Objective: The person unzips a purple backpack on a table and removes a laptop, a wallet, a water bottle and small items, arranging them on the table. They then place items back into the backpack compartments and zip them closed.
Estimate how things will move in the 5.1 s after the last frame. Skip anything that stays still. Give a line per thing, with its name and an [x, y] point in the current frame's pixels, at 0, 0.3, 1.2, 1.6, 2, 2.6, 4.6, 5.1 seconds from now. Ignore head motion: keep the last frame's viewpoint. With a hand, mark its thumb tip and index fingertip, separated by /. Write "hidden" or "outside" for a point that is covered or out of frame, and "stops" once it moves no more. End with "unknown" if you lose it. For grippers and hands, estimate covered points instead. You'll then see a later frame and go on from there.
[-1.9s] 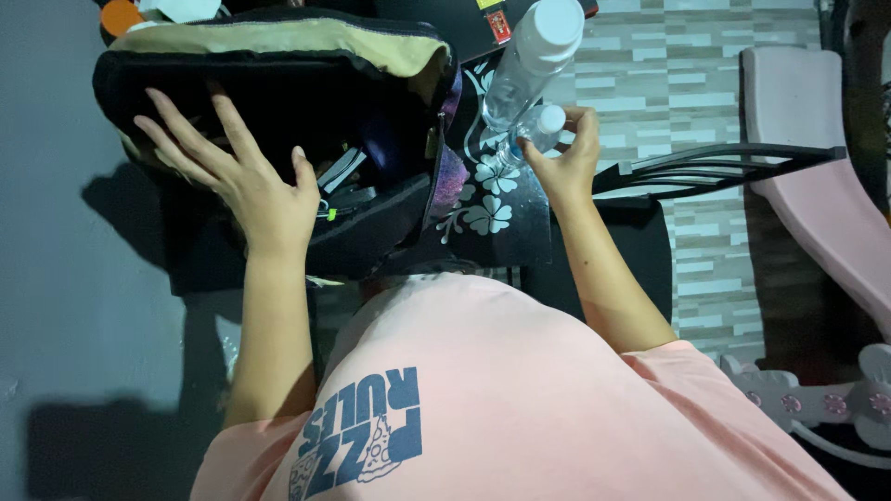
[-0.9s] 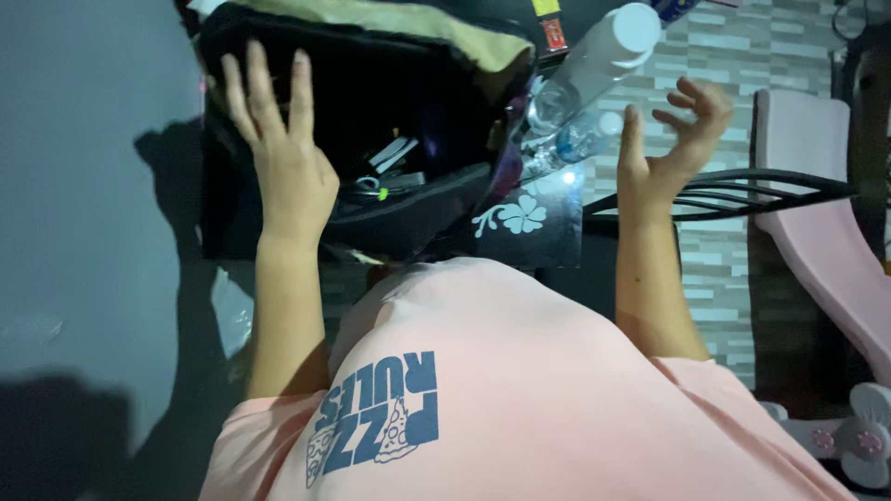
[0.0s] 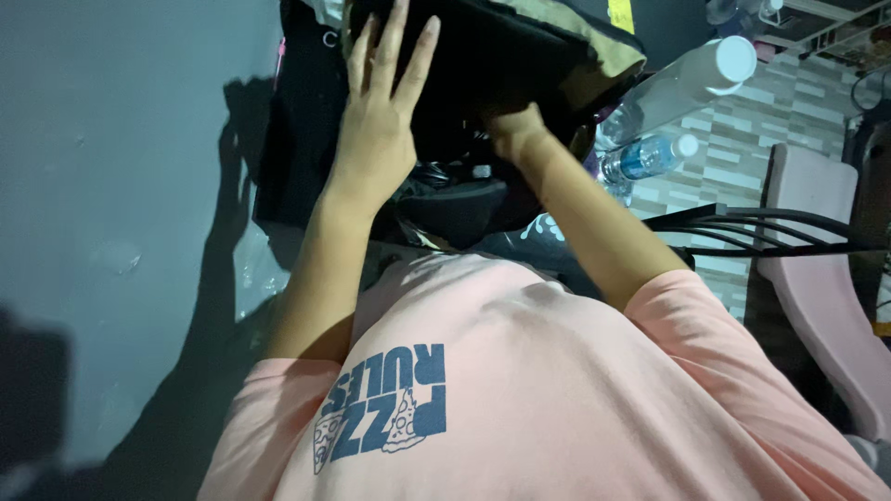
purple backpack with black lining: [466, 104] [458, 105] [444, 125] [486, 135] [488, 153] [453, 196] [455, 102] [465, 115]
purple rectangular case: hidden hidden [709, 180] [623, 243] [604, 232] [604, 238] [563, 205] [563, 205]
left hand: [389, 107]/[436, 34] [384, 115]/[433, 43] [486, 134]/[494, 74] [559, 192]/[585, 140] [579, 218]/[613, 167] [555, 265]/[586, 258] [421, 26]/outside unknown
right hand: [493, 123]/[484, 116] [510, 126]/[506, 124] [707, 206]/[734, 178] [639, 239]/[656, 233] [620, 226]/[632, 228] [614, 234]/[618, 238] [520, 62]/[519, 46] [483, 215]/[481, 196]

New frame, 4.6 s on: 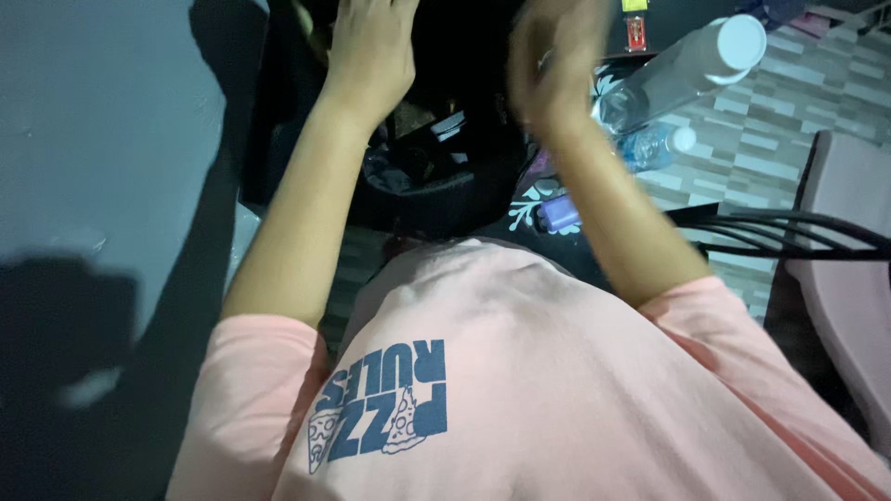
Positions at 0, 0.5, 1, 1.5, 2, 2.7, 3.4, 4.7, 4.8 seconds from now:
purple backpack with black lining: [432, 104] [450, 114] [442, 112] [426, 94] [431, 89] [422, 91] [420, 101] [483, 127] [483, 127]
brown wallet with gold clasp: hidden hidden hidden [432, 120] [431, 118] [430, 116] [401, 39] [656, 193] [672, 217]
right hand: [502, 63]/[500, 46] [464, 217]/[465, 197] [498, 104]/[497, 34] [446, 103]/[439, 70] [436, 138]/[437, 117] [434, 128]/[420, 92] [420, 72]/[416, 30] [656, 221]/[718, 172] [678, 239]/[736, 197]

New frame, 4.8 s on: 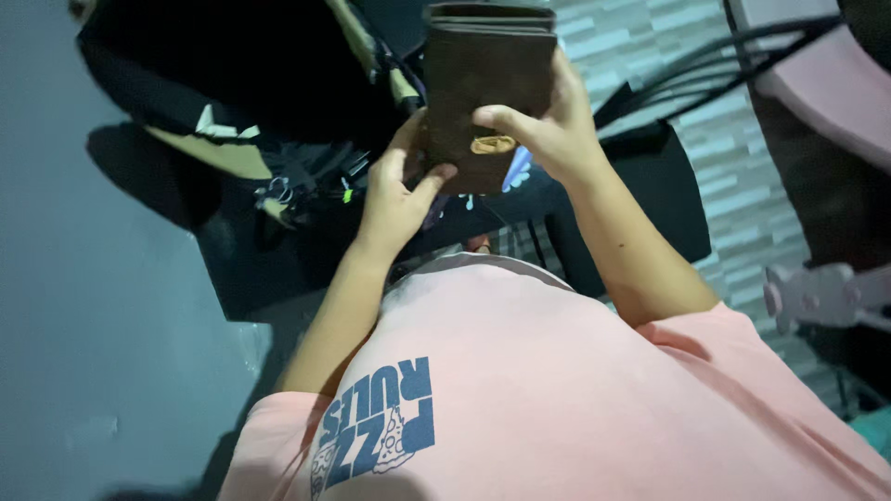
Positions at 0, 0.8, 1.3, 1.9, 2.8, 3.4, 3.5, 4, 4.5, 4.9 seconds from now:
purple backpack with black lining: [265, 104] [265, 104] [265, 104] [265, 104] [265, 142] [275, 133] [274, 126] [266, 135] [257, 155] [238, 107]
brown wallet with gold clasp: [486, 100] [568, 209] [546, 196] [542, 189] [487, 186] stops
black charger with green cable tie: [345, 191] [345, 191] [345, 191] [345, 191] [345, 191] [331, 181] [327, 178] [290, 168] [207, 102] [312, 25]
left hand: [452, 169]/[428, 110] [541, 263]/[529, 193] [527, 249]/[510, 184] [523, 244]/[508, 180] [229, 223]/[196, 193] [212, 240]/[174, 215] [214, 240]/[178, 215] [217, 229]/[157, 206] [185, 190]/[103, 161] [296, 99]/[236, 41]
right hand: [479, 118]/[500, 48] [590, 203]/[591, 197] [567, 195]/[573, 189] [562, 194]/[591, 180] [324, 165]/[286, 146] [329, 166]/[311, 161] [325, 165]/[304, 158] [293, 151]/[259, 133] [218, 99]/[166, 61] [324, 32]/outside

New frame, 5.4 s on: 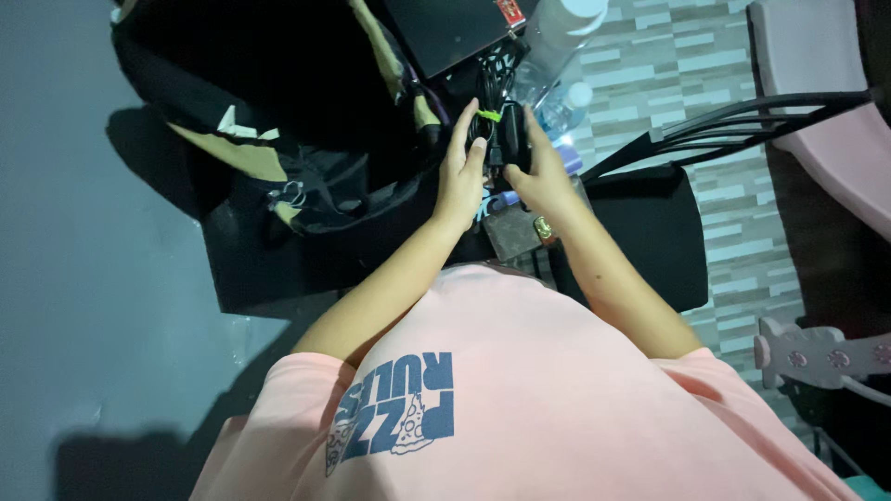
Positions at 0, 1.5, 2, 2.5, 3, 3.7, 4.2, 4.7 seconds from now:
purple backpack with black lining: [292, 111] [292, 111] [292, 111] [292, 111] [318, 112] [338, 106] [326, 113] [346, 127]
black charger with green cable tie: [500, 128] [472, 78] [474, 74] [514, 87] stops
small black zip case: hidden hidden hidden hidden hidden hidden [339, 144] [353, 43]
left hand: [481, 142]/[475, 102] [470, 90]/[453, 77] [485, 85]/[456, 68] [442, 108]/[427, 59] [331, 194]/[334, 183] [326, 202]/[327, 182] [327, 198]/[328, 179] [330, 146]/[282, 93]
right hand: [506, 167]/[527, 103] [462, 122]/[470, 104] [464, 135]/[459, 118] [503, 99]/[502, 39] [354, 128]/[348, 126] [387, 163]/[368, 145] [356, 160]/[334, 113] [372, 49]/outside

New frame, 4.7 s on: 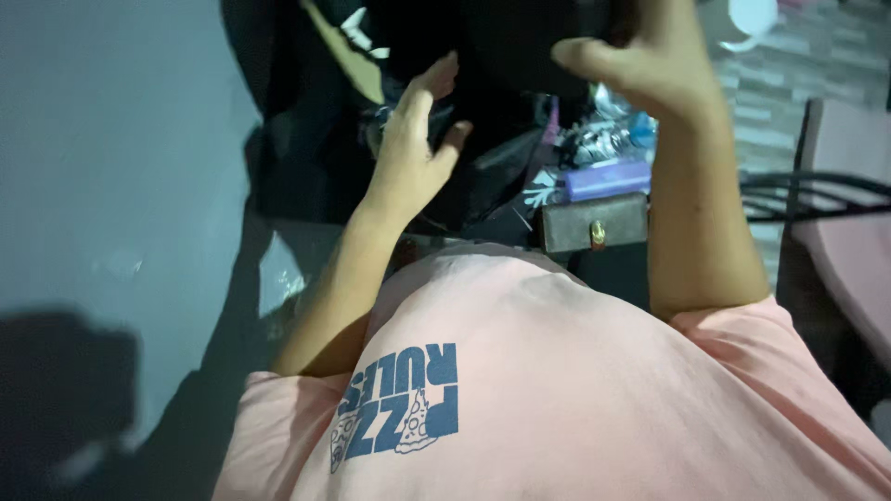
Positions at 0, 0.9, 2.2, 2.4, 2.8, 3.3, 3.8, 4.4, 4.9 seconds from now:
purple backpack with black lining: [445, 104] [445, 104] [445, 104] [445, 104] [492, 128] [488, 130] [497, 128] [492, 126] [472, 124]
small black zip case: [536, 42] [666, 268] [676, 265] [697, 265] [669, 239] stops
left hand: [468, 136]/[450, 68] [652, 269]/[652, 243] [671, 264]/[685, 231] [678, 258]/[700, 223] [526, 158]/[531, 135] [463, 198]/[434, 148] [450, 209]/[430, 151] [454, 189]/[437, 134] [468, 183]/[460, 130]
right hand: [570, 60]/[585, 4] [697, 289]/[698, 276] [688, 275]/[724, 274] [720, 268]/[771, 258] [601, 193]/[605, 160] [529, 219]/[539, 215] [569, 155]/[584, 94] [529, 134]/[530, 131] [519, 143]/[515, 132]

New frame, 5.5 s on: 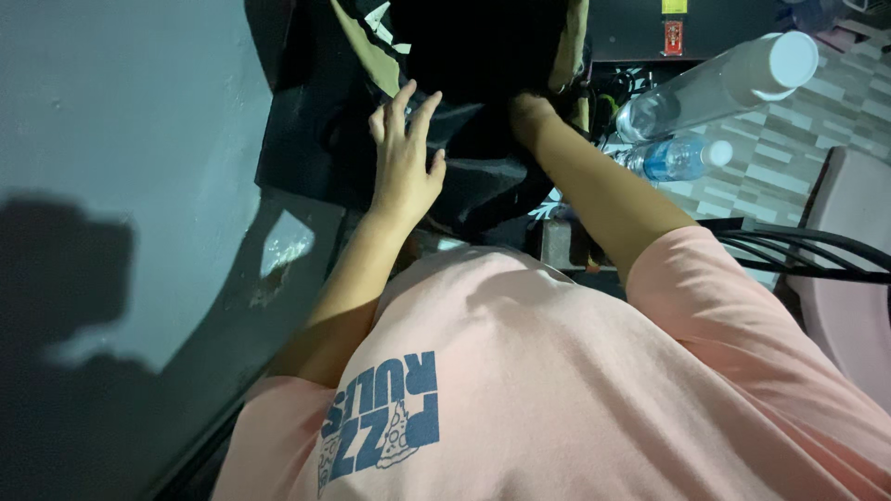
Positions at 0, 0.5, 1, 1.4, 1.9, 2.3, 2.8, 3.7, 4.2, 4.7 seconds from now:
purple backpack with black lining: [466, 97] [460, 94] [441, 78] [441, 78] [461, 132] [521, 152] stops
keys with red tag: hidden hidden [624, 160] [659, 261] [683, 282] [633, 268] [604, 238] [608, 227] stops
left hand: [440, 155]/[439, 97] [461, 141]/[459, 84] [591, 170]/[612, 142] [644, 248]/[656, 246] [580, 251]/[583, 216] [600, 258]/[611, 241] [589, 237]/[595, 230] [589, 236]/[599, 226] [583, 233]/[587, 232] [595, 229]/[599, 225]
right hand: [515, 121]/[516, 117] [518, 89]/[524, 64] [644, 173]/[665, 156] [675, 276]/[691, 273] [696, 293]/[710, 293] [653, 281]/[666, 278] [619, 242]/[627, 236] [609, 229]/[607, 219] stops

